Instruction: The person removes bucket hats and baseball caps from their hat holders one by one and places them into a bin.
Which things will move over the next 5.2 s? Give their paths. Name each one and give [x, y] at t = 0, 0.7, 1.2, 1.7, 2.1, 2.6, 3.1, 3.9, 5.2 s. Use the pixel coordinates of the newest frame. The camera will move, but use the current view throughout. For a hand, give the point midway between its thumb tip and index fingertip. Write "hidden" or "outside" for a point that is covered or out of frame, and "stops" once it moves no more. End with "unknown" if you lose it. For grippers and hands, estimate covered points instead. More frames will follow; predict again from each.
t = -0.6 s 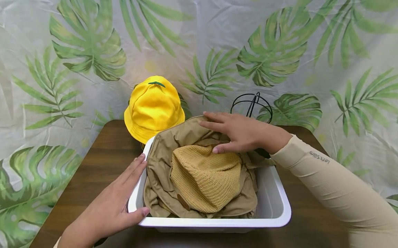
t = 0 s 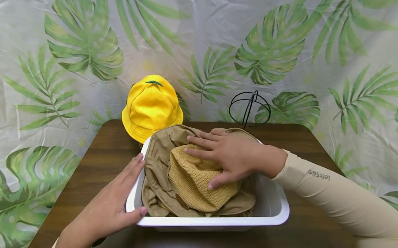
tan knitted hat: [203, 178] [201, 180] [200, 182] [198, 185] [196, 189] [196, 191] [198, 188] [201, 189] [202, 190]
khaki wide-brim hat with straps: [160, 172] [159, 174] [158, 175] [157, 178] [157, 182] [158, 185] [157, 183] [158, 186] [159, 188]
right hand: [199, 168] [193, 181] [190, 186] [188, 188] [185, 194] [185, 198] [183, 191] [165, 169] [178, 185]

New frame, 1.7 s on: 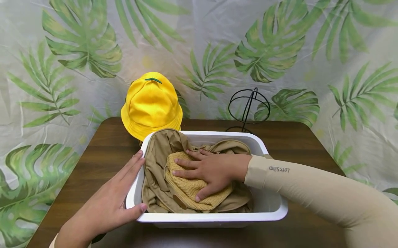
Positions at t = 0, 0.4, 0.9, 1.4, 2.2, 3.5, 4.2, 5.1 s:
khaki wide-brim hat with straps: [157, 175] [157, 180] [158, 182] [157, 180] [158, 183] [159, 185] [159, 186] [161, 183]
right hand: [187, 185] [185, 191] [184, 195] [183, 188] [164, 166] [177, 182] [178, 186] [220, 144]

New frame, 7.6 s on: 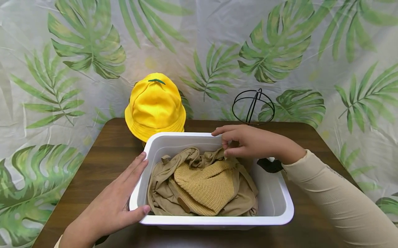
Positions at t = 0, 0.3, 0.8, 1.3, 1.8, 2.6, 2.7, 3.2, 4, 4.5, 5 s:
right hand: [229, 153] [219, 157] [230, 138] [228, 138] [227, 144] [246, 140] [250, 140] [243, 145] [271, 170] [272, 179] [271, 177]

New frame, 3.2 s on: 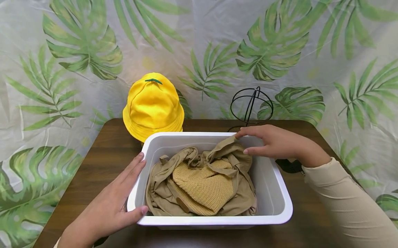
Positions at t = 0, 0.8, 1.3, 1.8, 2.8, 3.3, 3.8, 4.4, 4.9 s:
left hand: [151, 183] [152, 183] [152, 183] [153, 183] [151, 176] [144, 113] [155, 82] [159, 88] unknown
right hand: [242, 144] [269, 169] [271, 179] [270, 176] [271, 176] [270, 176] [270, 176] [267, 165] [262, 143]

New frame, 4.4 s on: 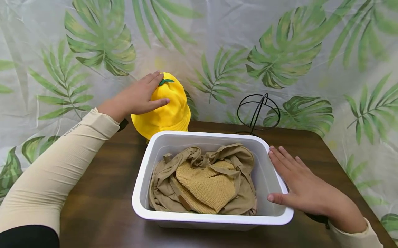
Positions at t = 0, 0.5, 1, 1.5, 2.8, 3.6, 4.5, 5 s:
right hand: [270, 171] [267, 148] [266, 142] [260, 136] [270, 171] [273, 185] stops

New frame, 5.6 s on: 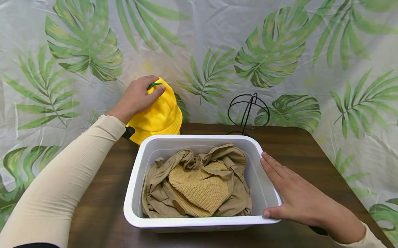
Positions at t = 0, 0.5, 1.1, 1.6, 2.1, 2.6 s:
yellow bucket hat with green leaf top: [156, 112] [156, 111] [155, 109] [145, 96] [148, 92] [162, 103]
left hand: [165, 83] [161, 82] [160, 77] [142, 53] [147, 45] [168, 52]

